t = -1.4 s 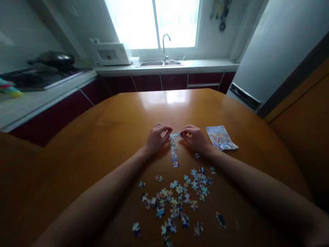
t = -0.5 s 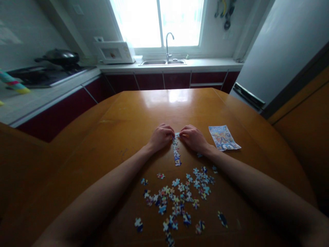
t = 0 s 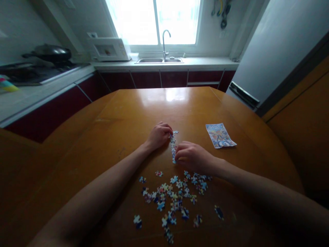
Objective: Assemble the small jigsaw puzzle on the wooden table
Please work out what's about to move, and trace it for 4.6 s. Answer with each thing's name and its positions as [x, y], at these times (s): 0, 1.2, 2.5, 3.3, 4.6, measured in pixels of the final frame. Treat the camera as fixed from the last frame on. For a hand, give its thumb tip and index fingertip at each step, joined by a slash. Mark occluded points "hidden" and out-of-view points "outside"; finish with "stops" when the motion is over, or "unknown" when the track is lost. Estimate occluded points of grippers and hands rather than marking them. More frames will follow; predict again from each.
light blue jigsaw piece: hidden hidden [191, 151] [176, 133] [175, 129]
right hand: [177, 161]/[178, 165] [196, 181]/[193, 183] [194, 152]/[189, 154] [178, 133]/[176, 134] [175, 131]/[174, 126]

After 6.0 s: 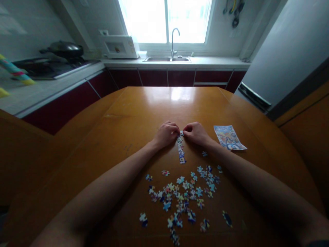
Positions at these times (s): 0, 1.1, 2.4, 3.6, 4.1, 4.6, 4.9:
right hand: [184, 131]/[182, 133] [194, 124]/[190, 122] [187, 132]/[182, 136] [187, 132]/[182, 136] [188, 132]/[183, 136] [191, 129]/[186, 132] [191, 128]/[186, 131]

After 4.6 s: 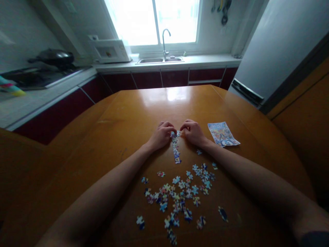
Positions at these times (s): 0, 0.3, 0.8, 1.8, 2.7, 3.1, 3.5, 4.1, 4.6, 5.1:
pale blue patterned jigsaw piece: [189, 174] [189, 174] [189, 174] [189, 177] [187, 155] [186, 147] [175, 131] [177, 132] [177, 136] [177, 136]
left hand: [168, 133]/[177, 134] [172, 130]/[176, 134] [173, 131]/[176, 136] [191, 179]/[193, 181] [188, 175]/[191, 179] [184, 147]/[183, 148] [174, 131]/[174, 132] [166, 130]/[173, 128] [168, 133]/[174, 137] [167, 133]/[175, 137]
right hand: [185, 128]/[180, 132] [185, 128]/[180, 131] [187, 126]/[182, 129] [186, 127]/[181, 129] [187, 128]/[181, 129] [186, 127]/[181, 129] [177, 133]/[175, 132] [179, 133]/[178, 133] [179, 139]/[179, 137] [179, 138]/[179, 137]

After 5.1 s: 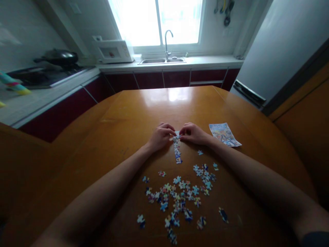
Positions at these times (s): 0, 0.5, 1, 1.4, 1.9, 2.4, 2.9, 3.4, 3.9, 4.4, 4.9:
right hand: [180, 139]/[180, 137] [180, 138]/[179, 139] [181, 137]/[180, 139] [181, 136]/[179, 137] [182, 135]/[179, 136] [184, 129]/[182, 130] [184, 134]/[180, 139] [183, 134]/[179, 138] [182, 134]/[179, 138] [184, 133]/[180, 138] [185, 130]/[180, 135]

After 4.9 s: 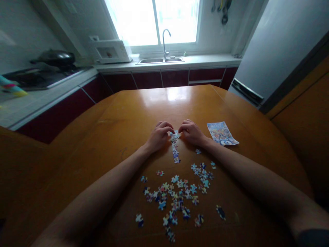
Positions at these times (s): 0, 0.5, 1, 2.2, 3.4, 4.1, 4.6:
yellowish jigsaw piece: [166, 186] [166, 186] [166, 186] hidden [169, 163] [178, 138] [177, 139]
left hand: [166, 133]/[175, 135] [167, 132]/[173, 136] [168, 132]/[173, 136] [169, 133]/[173, 137] [169, 133]/[173, 136] [174, 136]/[176, 137] [175, 136]/[176, 137]
right hand: [183, 130]/[179, 135] [183, 130]/[179, 135] [171, 171]/[172, 175] [169, 188]/[164, 183] [174, 164]/[171, 166] [180, 139]/[178, 137] [179, 140]/[178, 139]

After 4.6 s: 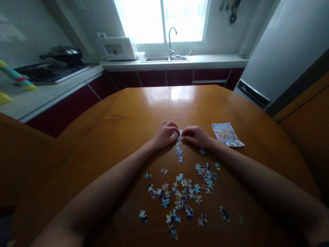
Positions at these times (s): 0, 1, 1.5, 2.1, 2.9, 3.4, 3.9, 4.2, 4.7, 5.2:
right hand: [183, 139]/[182, 138] [188, 133]/[183, 135] [186, 138]/[182, 141] stops

